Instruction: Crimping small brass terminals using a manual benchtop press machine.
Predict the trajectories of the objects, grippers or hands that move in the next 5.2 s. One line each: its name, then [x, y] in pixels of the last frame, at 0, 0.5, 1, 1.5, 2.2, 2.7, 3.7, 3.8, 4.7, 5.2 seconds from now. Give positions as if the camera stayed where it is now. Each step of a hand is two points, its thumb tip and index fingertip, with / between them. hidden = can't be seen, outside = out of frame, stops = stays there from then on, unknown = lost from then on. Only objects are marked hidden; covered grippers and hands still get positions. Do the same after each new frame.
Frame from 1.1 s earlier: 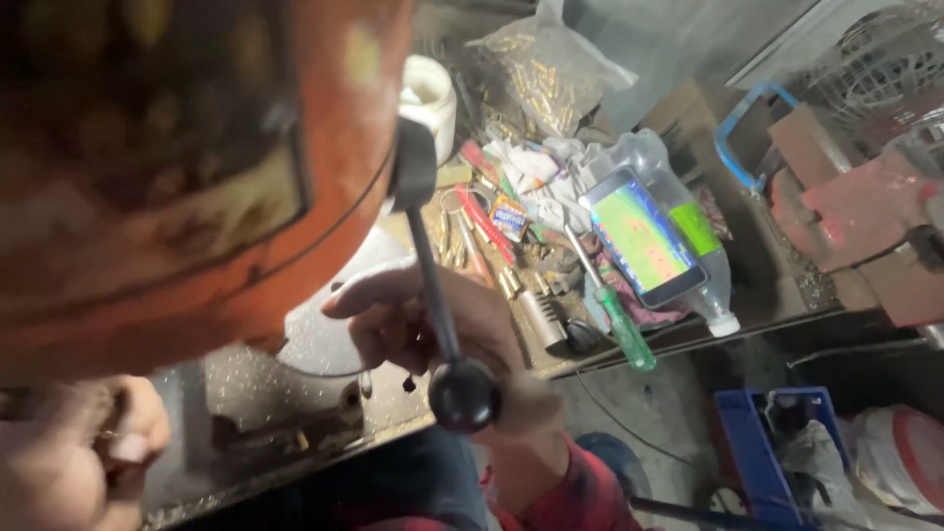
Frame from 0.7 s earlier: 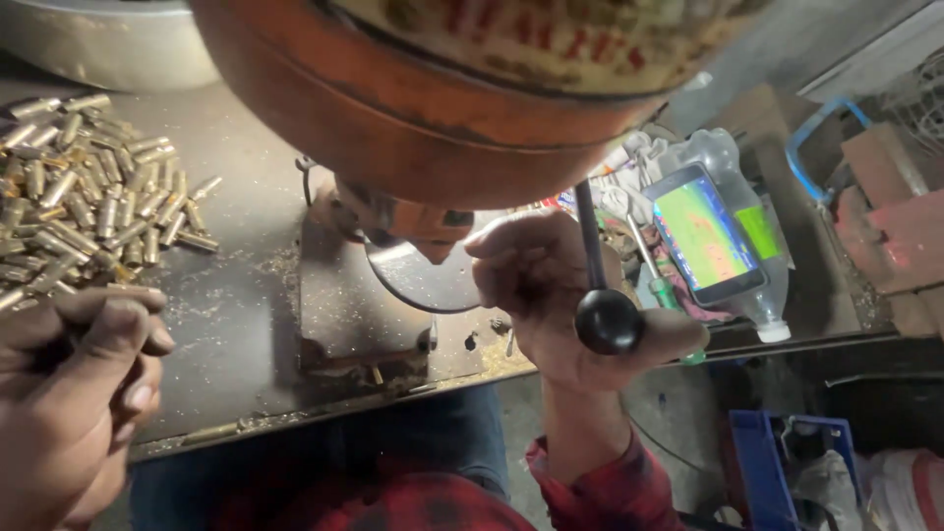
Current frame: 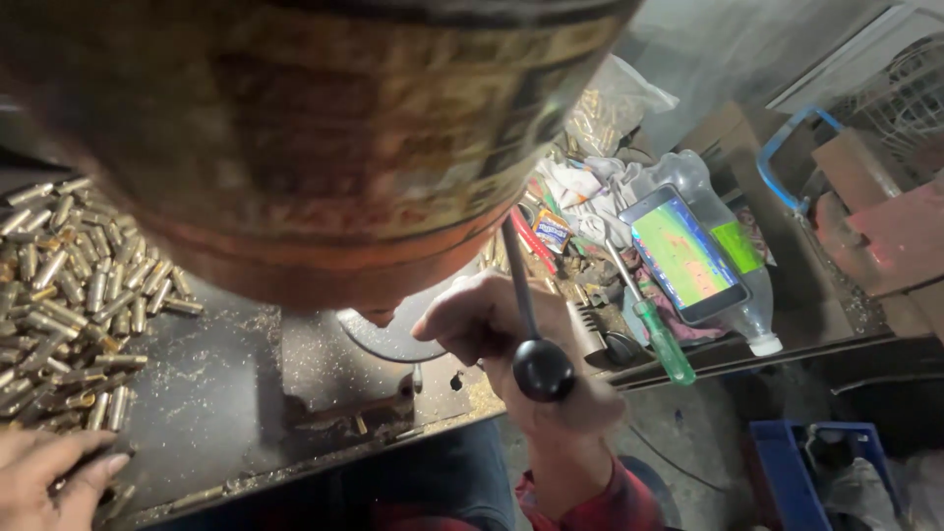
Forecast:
press lever with black ball knob: [540, 357] [546, 362] [547, 360] [541, 364] [483, 353] [561, 346] [555, 334] [553, 347] [529, 392] [481, 363]
small brass terminal: hidden hidden [222, 379] [311, 347] [336, 345] [325, 335] hidden hidden hidden hidden
left hand: [115, 458]/[100, 435] [114, 481]/[99, 449] [211, 399]/[234, 372] [307, 364]/[305, 334] [329, 358]/[321, 338] [315, 355]/[314, 330] [203, 280]/[189, 277] [195, 283]/[186, 282] [313, 367]/[303, 341] [313, 372]/[302, 346]
right hand: [593, 393]/[431, 326] [485, 335]/[454, 334] [601, 380]/[453, 332] [527, 330]/[449, 315] [477, 384]/[448, 264] [541, 370]/[497, 311] [529, 315]/[466, 293] [524, 326]/[459, 301] [552, 410]/[451, 274] [483, 385]/[475, 267]

